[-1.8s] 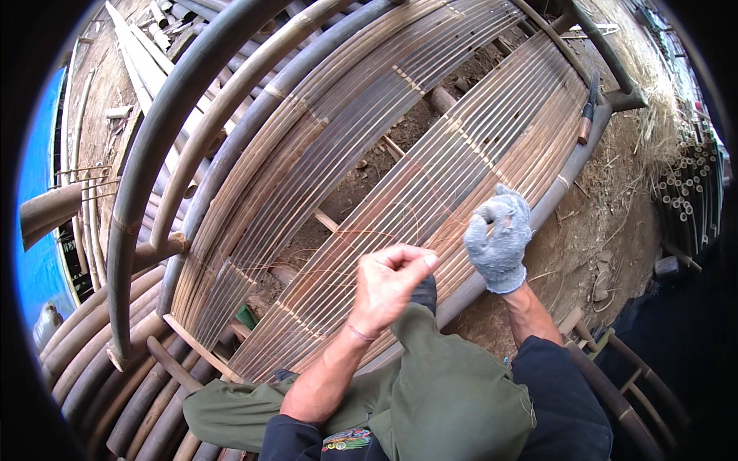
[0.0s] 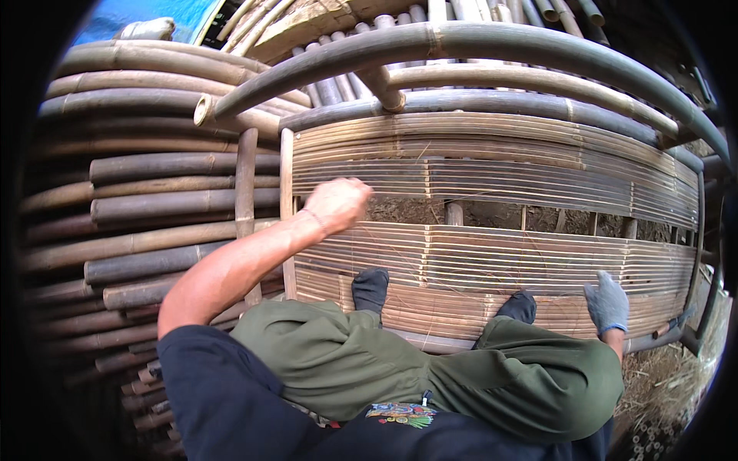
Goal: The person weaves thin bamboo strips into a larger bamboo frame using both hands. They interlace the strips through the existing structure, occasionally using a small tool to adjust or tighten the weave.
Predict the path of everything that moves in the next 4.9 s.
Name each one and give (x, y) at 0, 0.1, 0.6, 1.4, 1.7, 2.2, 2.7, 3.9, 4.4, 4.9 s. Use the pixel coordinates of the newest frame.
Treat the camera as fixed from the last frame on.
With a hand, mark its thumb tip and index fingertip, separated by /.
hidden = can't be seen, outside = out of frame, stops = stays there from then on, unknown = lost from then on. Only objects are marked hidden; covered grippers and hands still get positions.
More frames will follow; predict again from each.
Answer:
long narrow bamboo slat: (461, 198) (461, 198) (462, 203) (466, 232) (468, 233) (473, 230) (478, 230) (504, 237) stops
thin orange binding strand: hidden hidden hidden hidden hidden hidden hidden (371, 226) (351, 217) (423, 261)
left hand: (366, 216)/(369, 208) (347, 197)/(346, 190) (341, 204)/(335, 192) (346, 220)/(343, 220) (351, 223)/(346, 222) (374, 239)/(372, 232) (366, 237)/(376, 220) (361, 212)/(366, 210) (345, 219)/(350, 223) (353, 207)/(358, 213)
right hand: (591, 285)/(603, 271) (559, 248)/(562, 241) (488, 209)/(487, 204) (544, 229)/(552, 224) (536, 223)/(543, 226) (459, 236)/(458, 217) (449, 223)/(456, 228) (386, 216)/(391, 218) (349, 239)/(355, 231) (587, 385)/(593, 385)

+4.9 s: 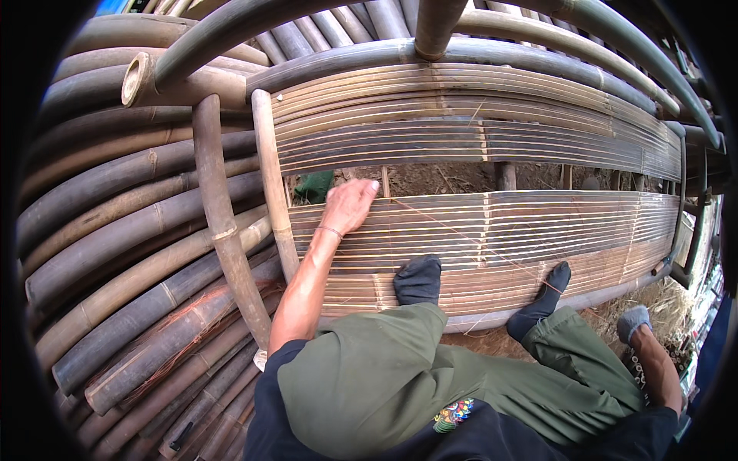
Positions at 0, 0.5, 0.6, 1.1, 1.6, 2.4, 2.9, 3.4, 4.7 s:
thin orange binding strand: (467, 236) (393, 201) (395, 200) (415, 215) (418, 211) hidden hidden hidden hidden
thin orange binding strand: hidden hidden hidden hidden hidden (525, 254) (589, 203) (550, 182) (559, 176)
left hand: (374, 183)/(373, 190) (383, 202)/(379, 192) (384, 202)/(381, 191) (385, 202)/(384, 200) (378, 205)/(374, 185) (532, 204)/(536, 196) (555, 167)/(549, 166) (523, 183)/(519, 184) (552, 183)/(543, 182)
right hand: (621, 325)/(624, 324) (400, 209)/(408, 200) (408, 204)/(417, 198) (427, 216)/(445, 232) (441, 220)/(443, 219) (577, 227)/(586, 222) (637, 235)/(628, 238) (590, 171)/(588, 176) (573, 186)/(570, 172)

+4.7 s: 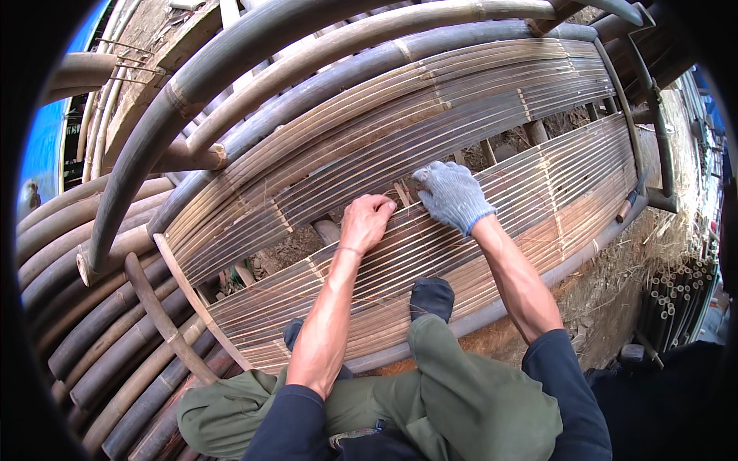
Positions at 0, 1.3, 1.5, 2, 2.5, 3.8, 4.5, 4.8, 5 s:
thin orange binding strand: (404, 190) (500, 265) (447, 242) (419, 227) (422, 231) hidden hidden hidden hidden
thin orange binding strand: hidden hidden hidden hidden hidden (550, 213) (489, 179) (475, 175) (487, 186)
left hand: (393, 205)/(390, 205) (404, 216)/(399, 219) (404, 216)/(401, 218) (404, 217)/(403, 215) (405, 216)/(405, 219) (536, 199)/(546, 182) (456, 174)/(453, 170) (477, 165)/(470, 160) (472, 168)/(464, 167)
right hand: (426, 192)/(420, 177) (621, 315)/(627, 311) (533, 269)/(544, 249) (425, 231)/(437, 235) (433, 248)/(444, 250) (566, 218)/(567, 216) (522, 136)/(523, 138) (482, 164)/(480, 163) (519, 188)/(514, 165)

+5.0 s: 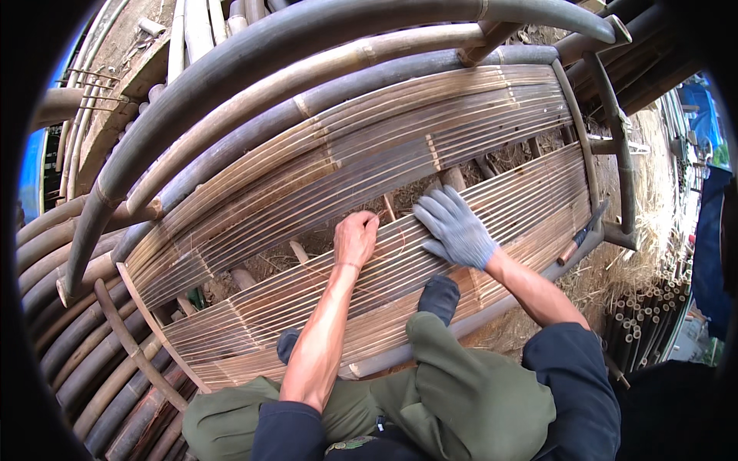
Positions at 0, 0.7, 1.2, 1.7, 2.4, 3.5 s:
thin orange binding strand: (394, 236) (392, 230) (458, 254) (403, 235) (406, 221) hidden
left hand: (378, 219)/(374, 216) (389, 233)/(389, 235) (382, 209)/(375, 224) (385, 230)/(376, 215) (385, 231)/(385, 233) (395, 19)/outside
right hand: (430, 238)/(428, 213) (401, 238)/(399, 223) (606, 326)/(605, 329) (435, 256)/(446, 233) (428, 208)/(434, 222) (559, 307)/(562, 296)

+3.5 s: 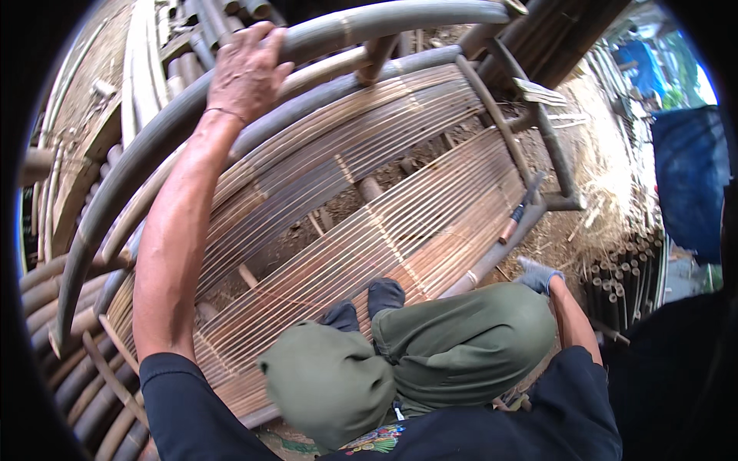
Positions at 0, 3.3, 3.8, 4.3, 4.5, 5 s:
thin orange binding strand: hidden (196, 412) (214, 345) (306, 273) (341, 247) (405, 200)
left hand: (286, 61)/(279, 32) (218, 407)/(208, 395) (156, 432)/(156, 420) unknown
right hand: (514, 280)/(517, 270) (163, 410)/(187, 414) (344, 203)/(344, 199) (545, 121)/(550, 122) (515, 86)/(514, 75) (429, 243)/(427, 241)

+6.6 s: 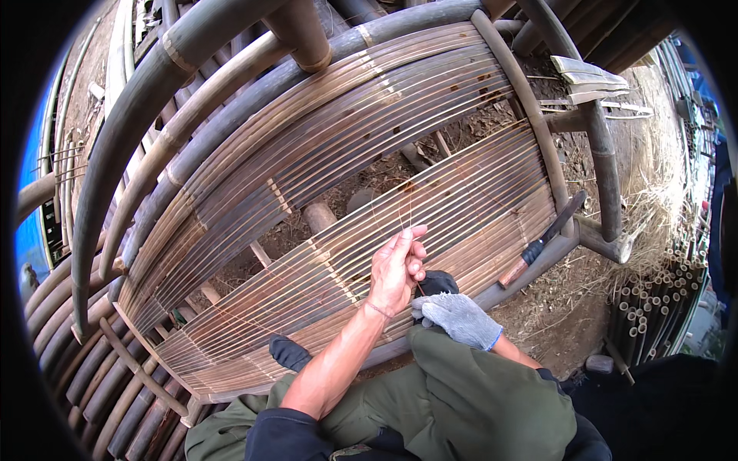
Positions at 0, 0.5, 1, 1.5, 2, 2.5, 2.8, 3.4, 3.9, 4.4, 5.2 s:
thin orange binding strand: (406, 217) (411, 243) (419, 247) (412, 237) (414, 235) (363, 261) (400, 251) (531, 262) (469, 254) (425, 274) (485, 304)
left hand: (405, 231)/(422, 229) (425, 264)/(433, 276) (419, 265)/(426, 282) (405, 228)/(417, 231) (414, 228)/(427, 227) (363, 216)/(370, 216) (403, 231)/(409, 233) (521, 281)/(527, 275) (462, 261)/(470, 260) (421, 260)/(422, 271) (491, 308)/(492, 293)
right hand: (428, 318)/(422, 315) (424, 266)/(416, 248) (418, 267)/(411, 260) (421, 276)/(416, 270) (420, 291)/(411, 283) (555, 227)/(557, 220) (542, 196)/(544, 208) (533, 259)/(537, 257) (467, 275)/(459, 275) (443, 292)/(444, 232) (493, 320)/(504, 306)

